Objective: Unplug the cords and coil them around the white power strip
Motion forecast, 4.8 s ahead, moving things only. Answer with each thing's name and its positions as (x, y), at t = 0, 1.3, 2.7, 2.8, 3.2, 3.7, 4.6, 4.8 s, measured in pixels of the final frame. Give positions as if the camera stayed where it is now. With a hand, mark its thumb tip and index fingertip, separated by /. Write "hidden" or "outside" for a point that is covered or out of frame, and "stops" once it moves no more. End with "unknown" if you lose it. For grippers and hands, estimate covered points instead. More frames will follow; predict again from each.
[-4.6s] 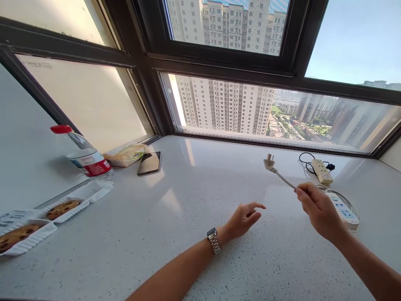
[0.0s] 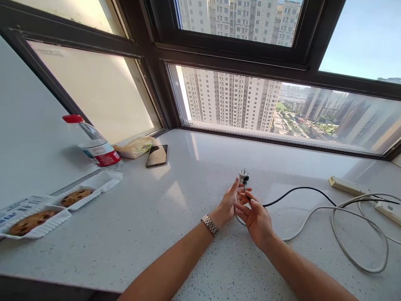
white power strip with grey cord: (388, 212) (393, 217) (395, 215) (396, 215) outside outside (400, 216) outside
left hand: (239, 177)/(242, 185) (180, 165)/(173, 178) (208, 165)/(202, 175) (215, 168)/(207, 176) (209, 165)/(212, 170) (213, 166)/(216, 174) (224, 172)/(222, 188) (232, 176)/(234, 192)
right hand: (251, 198)/(247, 192) (331, 197)/(331, 194) (283, 213)/(297, 219) (287, 220)/(297, 225) (286, 202)/(297, 214) (291, 194)/(294, 206) (244, 220)/(251, 193) (246, 214)/(250, 212)

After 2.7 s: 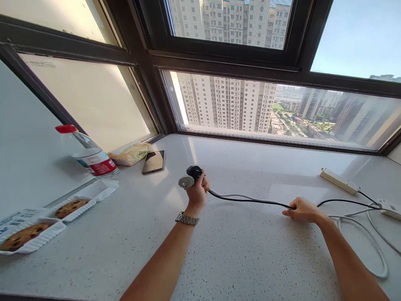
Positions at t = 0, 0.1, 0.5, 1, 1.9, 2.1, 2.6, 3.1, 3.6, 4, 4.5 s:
white power strip with grey cord: (390, 210) (391, 210) (397, 211) (399, 212) (395, 211) (396, 212) (395, 211) (395, 212) (397, 212) stops
left hand: (206, 169)/(200, 179) (213, 172)/(204, 180) (206, 169)/(210, 174) (210, 170)/(213, 177) (221, 175)/(220, 191) (229, 178)/(232, 195) (234, 182)/(239, 195) (186, 167)/(192, 183) (198, 169)/(201, 185) (226, 178)/(221, 194) (265, 211)/(258, 219)
right hand: (282, 214)/(297, 219) (286, 221)/(296, 225) (284, 202)/(296, 213) (289, 194)/(292, 206) (243, 222)/(249, 195) (245, 216)/(249, 213) (248, 212)/(254, 217) (282, 213)/(296, 217) (287, 191)/(291, 202) (288, 184)/(288, 194) (289, 185)/(288, 194)

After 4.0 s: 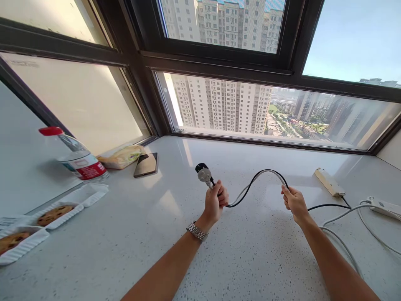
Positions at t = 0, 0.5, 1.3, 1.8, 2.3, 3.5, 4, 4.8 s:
cream power strip with black cord: (329, 182) (329, 183) (329, 183) (329, 183) (329, 183) (323, 193) (319, 192) (314, 193)
left hand: (221, 180)/(216, 196) (260, 212)/(253, 220) (256, 208)/(258, 200) (254, 205)/(256, 203) (208, 175)/(209, 176) (234, 191)/(235, 193) (259, 208)/(263, 203) (270, 205)/(275, 199)
right hand: (283, 185)/(283, 194) (283, 186)/(283, 194) (282, 188)/(276, 192) (280, 188)/(278, 191) (280, 207)/(278, 205) (289, 181)/(289, 189) (266, 205)/(271, 209) (267, 193)/(269, 205)

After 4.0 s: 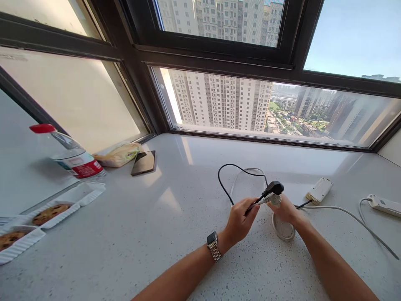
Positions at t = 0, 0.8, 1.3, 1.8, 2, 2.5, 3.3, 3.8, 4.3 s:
cream power strip with black cord: (320, 190) (314, 191) (312, 191) (313, 191) (312, 192) (303, 199) (303, 198) (304, 197) (262, 186)
left hand: (259, 206)/(262, 202) (269, 203)/(274, 197) (236, 186)/(232, 179) (224, 180)/(222, 188) (223, 178)/(226, 187) (256, 191)/(256, 199) (266, 196)/(269, 204) (255, 189)/(254, 186) (153, 166)/(156, 174)
right hand: (265, 203)/(271, 207) (267, 191)/(269, 203) (273, 200)/(263, 204) (278, 186)/(274, 189) (270, 192)/(264, 205) (270, 207)/(275, 255) (263, 198)/(267, 223) (277, 188)/(273, 198) (290, 182)/(289, 190)

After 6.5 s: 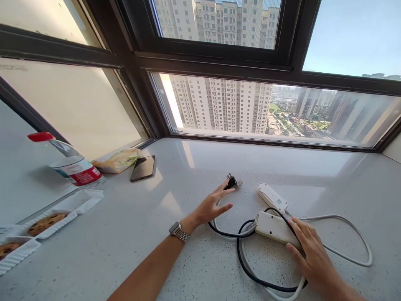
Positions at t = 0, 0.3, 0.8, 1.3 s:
white power strip with grey cord: (273, 198) (265, 185) (257, 164) (256, 165)
cream power strip with black cord: (278, 229) (244, 203) (229, 174) (229, 174)
left hand: (233, 205)/(235, 189) (204, 184)/(204, 178) (217, 189)/(213, 178) (236, 199)/(237, 186)
right hand: (286, 245)/(284, 221) (258, 208)/(255, 197) (248, 178)/(253, 169) (281, 206)/(287, 215)

